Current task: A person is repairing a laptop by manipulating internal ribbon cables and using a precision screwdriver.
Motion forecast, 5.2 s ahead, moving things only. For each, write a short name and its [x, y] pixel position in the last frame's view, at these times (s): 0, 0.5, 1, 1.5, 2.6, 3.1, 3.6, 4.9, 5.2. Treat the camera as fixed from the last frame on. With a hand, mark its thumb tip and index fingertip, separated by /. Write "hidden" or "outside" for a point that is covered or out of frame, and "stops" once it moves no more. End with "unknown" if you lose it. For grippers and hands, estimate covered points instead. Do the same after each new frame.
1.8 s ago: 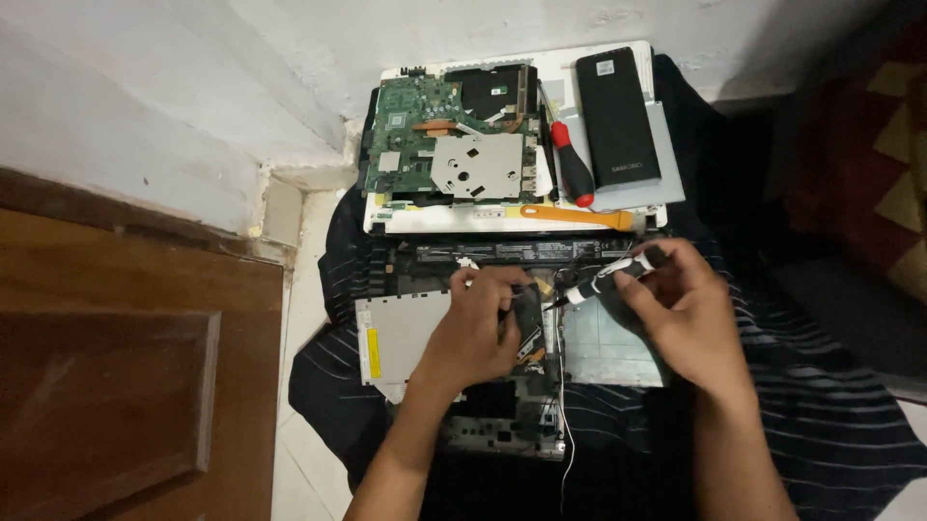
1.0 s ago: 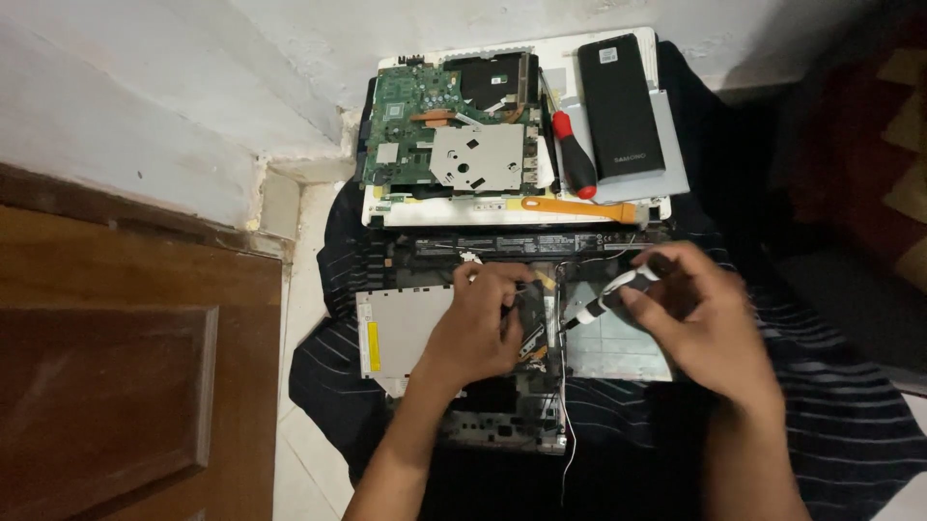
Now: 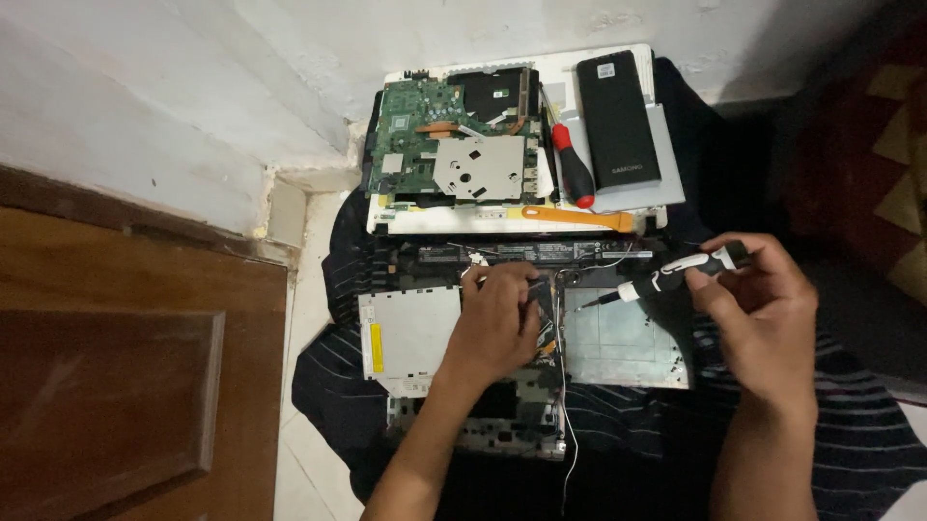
black and white precision screwdriver: [669, 276] [695, 317] [709, 326] [710, 328] [711, 328] [714, 325] [714, 325] [631, 302] [633, 308]
amber ribbon cable: [547, 282] [500, 285] stops
left hand: [530, 304]/[520, 307] [551, 369]/[507, 377] [578, 393]/[516, 401] [573, 391]/[512, 399] [568, 393]/[600, 400] [568, 389]/[603, 388] [532, 371]/[553, 339] [483, 355]/[498, 332] [487, 352]/[501, 331]
right hand: [692, 274]/[707, 253] [737, 318]/[733, 286] [752, 333]/[747, 293] [753, 331]/[753, 295] [755, 337]/[756, 301] [758, 332]/[758, 296] [760, 334]/[759, 296] [651, 310]/[669, 286] [661, 314]/[674, 287]

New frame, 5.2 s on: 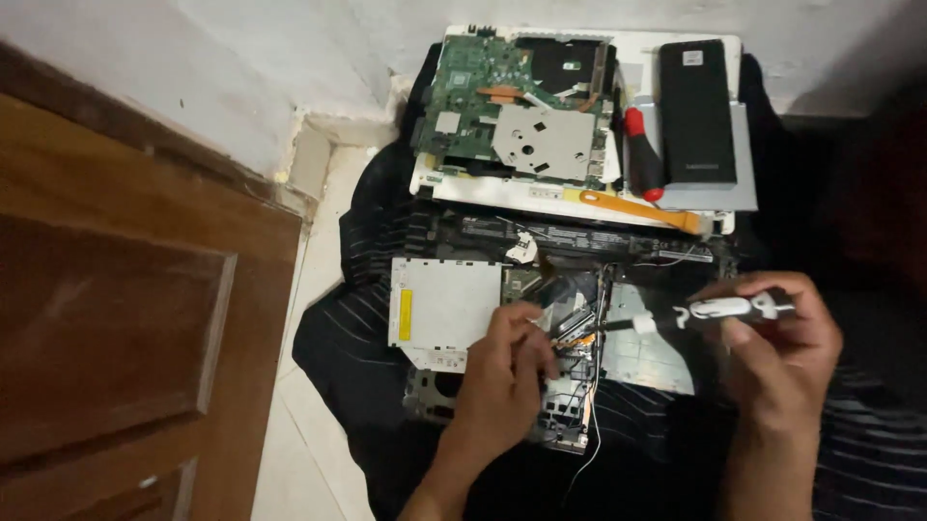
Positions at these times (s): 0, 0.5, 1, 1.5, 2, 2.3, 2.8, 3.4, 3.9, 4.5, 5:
black and white precision screwdriver: [698, 313] [738, 347] [776, 375] [767, 373] [771, 373] [767, 374] [768, 372] [762, 371] [734, 346] [706, 336] [738, 366]
left hand: [533, 337]/[545, 317] [613, 409]/[606, 373] [645, 423]/[640, 403] [641, 422]/[636, 402] [636, 419]/[633, 404] [636, 418]/[635, 407] [634, 418]/[633, 403] [632, 412]/[628, 399] [540, 381]/[571, 345] [547, 354]/[575, 354] [581, 395]/[597, 381]
right hand: [731, 323]/[746, 297] [793, 359]/[791, 321] [825, 389]/[825, 343] [818, 387]/[811, 341] [822, 388]/[818, 343] [817, 388]/[815, 346] [821, 388]/[816, 343] [807, 385]/[808, 342] [767, 361]/[789, 325] [745, 347]/[752, 311] [774, 388]/[784, 338]

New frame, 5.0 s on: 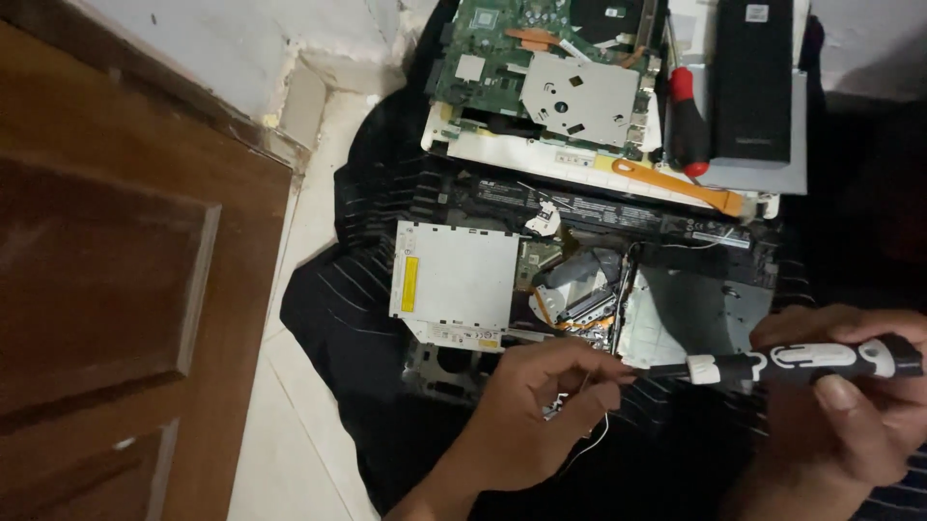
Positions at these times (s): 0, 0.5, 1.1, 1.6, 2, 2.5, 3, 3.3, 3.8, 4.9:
black and white precision screwdriver: [785, 363] [809, 383] [830, 399] [824, 401] [821, 399] [818, 395] [812, 394] [813, 396] [797, 382] [693, 269]
left hand: [615, 387]/[632, 372] [644, 408]/[647, 399] [648, 409]/[643, 396] [651, 410]/[648, 399] [649, 406]/[646, 399] [648, 406]/[645, 399] [645, 402]/[643, 396] [645, 401]/[643, 395] [632, 395]/[634, 383] [543, 285]/[536, 304]
right hand: [826, 390]/[843, 337] [860, 410]/[878, 358] [879, 437]/[906, 380] [865, 435]/[898, 380] [864, 430]/[896, 380] [861, 427]/[886, 376] [853, 427]/[887, 377] [853, 427]/[891, 378] [831, 402]/[868, 360] [698, 275]/[727, 255]

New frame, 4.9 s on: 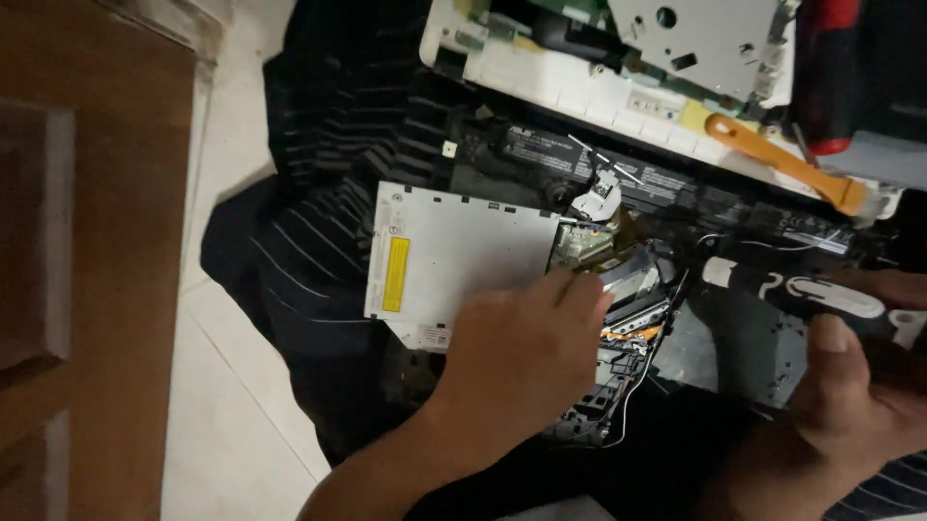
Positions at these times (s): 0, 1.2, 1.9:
left hand: [600, 296]/[583, 317] [606, 271]/[608, 285] [609, 277]/[617, 262]
right hand: [818, 307]/[857, 279] [807, 305]/[830, 282] [805, 304]/[826, 277]

